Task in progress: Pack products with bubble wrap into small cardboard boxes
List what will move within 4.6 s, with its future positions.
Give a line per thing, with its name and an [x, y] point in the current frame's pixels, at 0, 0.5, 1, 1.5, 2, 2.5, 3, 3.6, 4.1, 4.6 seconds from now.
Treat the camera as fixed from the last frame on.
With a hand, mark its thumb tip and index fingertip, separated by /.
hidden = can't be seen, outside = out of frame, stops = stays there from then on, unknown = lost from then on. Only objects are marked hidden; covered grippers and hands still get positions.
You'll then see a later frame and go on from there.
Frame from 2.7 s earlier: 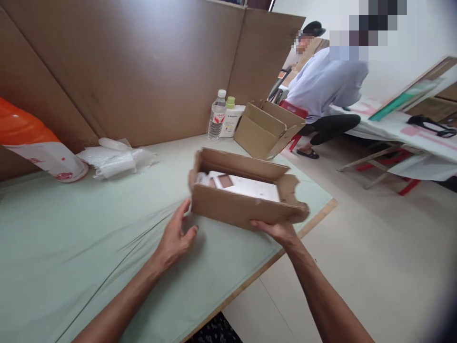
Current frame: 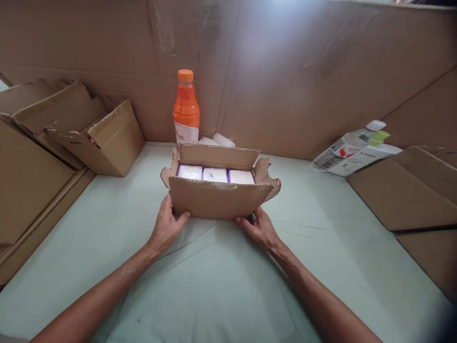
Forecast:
cardboard box with purple tissue packs: [218, 189] [212, 184] [205, 184] [202, 181] [203, 182] [205, 185] [215, 184] [217, 184] [204, 181] [212, 175]
bubble wrap sheet: [246, 170] [269, 184] [303, 204] [281, 226] [320, 219] [298, 230] [298, 230] [298, 230] [298, 230] [325, 210]
long bubble wrap strip: hidden hidden [276, 179] [305, 238] [274, 206] [264, 185] [279, 171] [233, 142] stops
left hand: [187, 212]/[179, 197] [185, 212]/[179, 205] [185, 213]/[178, 204] [185, 213]/[176, 202] [184, 212]/[176, 202] [185, 212]/[178, 203] [184, 211]/[178, 198] [184, 211]/[177, 194] [185, 209]/[177, 198] [188, 203]/[176, 185]
right hand: [239, 219]/[238, 209] [252, 159]/[253, 160] [336, 197]/[331, 197] [312, 228]/[310, 226] [333, 209]/[327, 207] [276, 177]/[275, 172] [270, 170]/[272, 172] [241, 123]/[242, 114] [242, 212]/[237, 195] [320, 224]/[314, 219]

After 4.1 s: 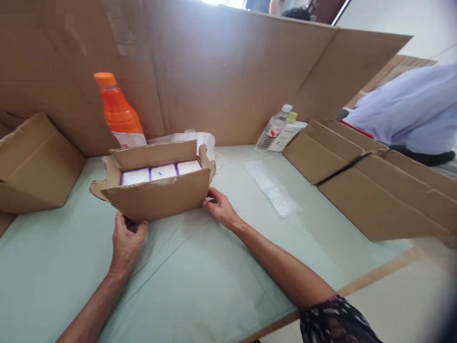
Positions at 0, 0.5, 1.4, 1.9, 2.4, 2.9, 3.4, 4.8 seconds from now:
cardboard box with purple tissue packs: [157, 185] [166, 176] [172, 177] [176, 176] stops
bubble wrap sheet: [272, 188] [269, 182] [214, 241] [214, 241] [195, 252] [187, 264] [185, 263] [180, 173]
left hand: [146, 219]/[135, 211] [148, 212]/[131, 197] [146, 209]/[138, 192] [157, 229]/[156, 216] [150, 254]/[140, 269] [157, 266]/[161, 260] [142, 213]/[131, 194] unknown
right hand: [203, 203]/[196, 189] [268, 194]/[264, 191] [204, 197]/[203, 186] [231, 223]/[229, 214] [232, 234]/[230, 237] [186, 276]/[175, 266] [220, 202]/[220, 186] [243, 166]/[238, 165]

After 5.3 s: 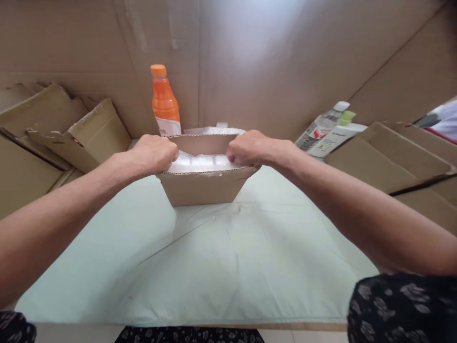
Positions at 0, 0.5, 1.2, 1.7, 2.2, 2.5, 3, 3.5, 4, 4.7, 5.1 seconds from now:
cardboard box with purple tissue packs: [204, 174] [204, 174] [212, 167] [186, 206] [314, 194] [365, 173] [363, 172] [353, 165] stops
cardboard box with red snack packets: [89, 133] [89, 133] [89, 133] [89, 133] [89, 133] [89, 133] [89, 133] [89, 133] [87, 133] [130, 228] [197, 194]
bubble wrap sheet: [204, 163] [207, 162] [208, 151] [208, 151] [208, 151] hidden hidden hidden hidden hidden hidden
right hand: [243, 161]/[242, 165] [233, 158]/[229, 168] [233, 181]/[241, 172] [235, 258]/[248, 198] [319, 220]/[365, 203] [356, 192]/[429, 189] [325, 208]/[341, 198] [262, 221]/[260, 203] [219, 229]/[212, 215] [187, 259]/[186, 223] [223, 227]/[225, 215]

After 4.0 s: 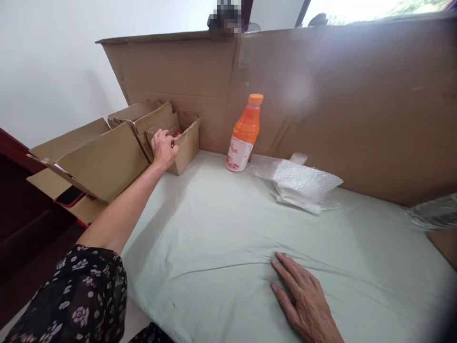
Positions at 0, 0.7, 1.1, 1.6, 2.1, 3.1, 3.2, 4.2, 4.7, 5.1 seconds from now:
cardboard box with red snack packets: [179, 143] [190, 242] [269, 235] [269, 209] [256, 209] [277, 201] [276, 194] [262, 180] stops
long bubble wrap strip: [298, 177] [298, 177] [298, 177] [298, 177] [298, 177] [298, 177] [298, 177] [298, 177] [270, 287] [267, 283]
left hand: [177, 147]/[177, 145] [161, 268]/[150, 242] [220, 247]/[215, 234] [224, 229]/[220, 226] [222, 230]/[216, 229] [231, 219]/[222, 211] [233, 213]/[224, 205] [250, 301]/[265, 293] outside [268, 291]/[274, 291]
right hand: [275, 284]/[269, 261] [235, 304]/[244, 260] [289, 288]/[290, 272] [342, 193]/[351, 183] [339, 192]/[349, 181] [298, 243]/[295, 236] [294, 233]/[292, 227] [367, 334]/[355, 309] [285, 322]/[273, 296] outside

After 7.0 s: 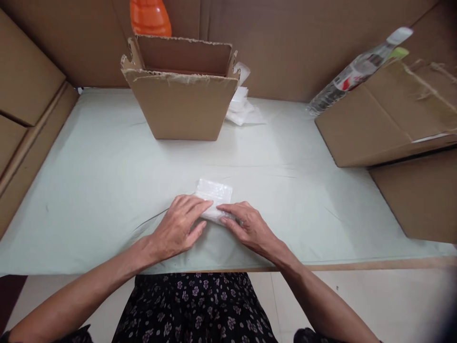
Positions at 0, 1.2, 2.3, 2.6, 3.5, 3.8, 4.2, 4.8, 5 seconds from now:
cardboard box with red snack packets: [184, 93] [184, 93] [177, 141] [170, 147] [176, 143] [125, 154] [388, 213] [454, 218] [449, 213]
long bubble wrap strip: [214, 202] [206, 211] [175, 164] [168, 152] hidden hidden hidden hidden hidden
left hand: [204, 216]/[212, 201] [196, 198]/[202, 188] [136, 167]/[150, 165] [134, 178]/[148, 176] [146, 180]/[129, 160] [128, 202]/[107, 177] [304, 212]/[300, 179] [382, 246]/[390, 211] [367, 234]/[376, 209]
right hand: [221, 215]/[213, 207] [225, 205]/[207, 201] unknown

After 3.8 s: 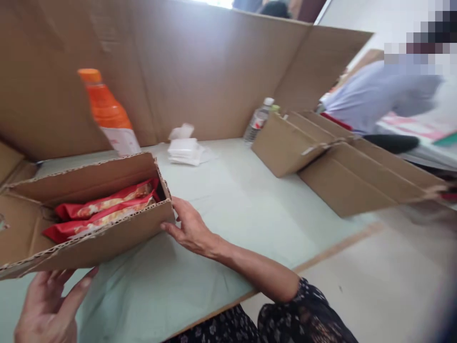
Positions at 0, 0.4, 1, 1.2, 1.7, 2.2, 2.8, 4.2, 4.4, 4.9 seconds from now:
cardboard box with red snack packets: [93, 217] [312, 210] [350, 201] [347, 198] hidden hidden hidden hidden hidden hidden
cardboard box with white carton: outside outside outside outside outside outside [148, 244] [152, 226] [152, 229] [140, 176]
left hand: [97, 265]/[73, 245] [260, 226]/[250, 198] [324, 237]/[318, 206] [313, 229]/[311, 207] [237, 264]/[241, 248] outside [51, 324]/[55, 315] [116, 272]/[110, 261] [109, 278]/[102, 269] [129, 209]/[118, 208]
right hand: [168, 225]/[166, 198] [323, 245]/[325, 241] [343, 238]/[357, 229] [335, 236]/[347, 226] [266, 248]/[265, 235] unknown

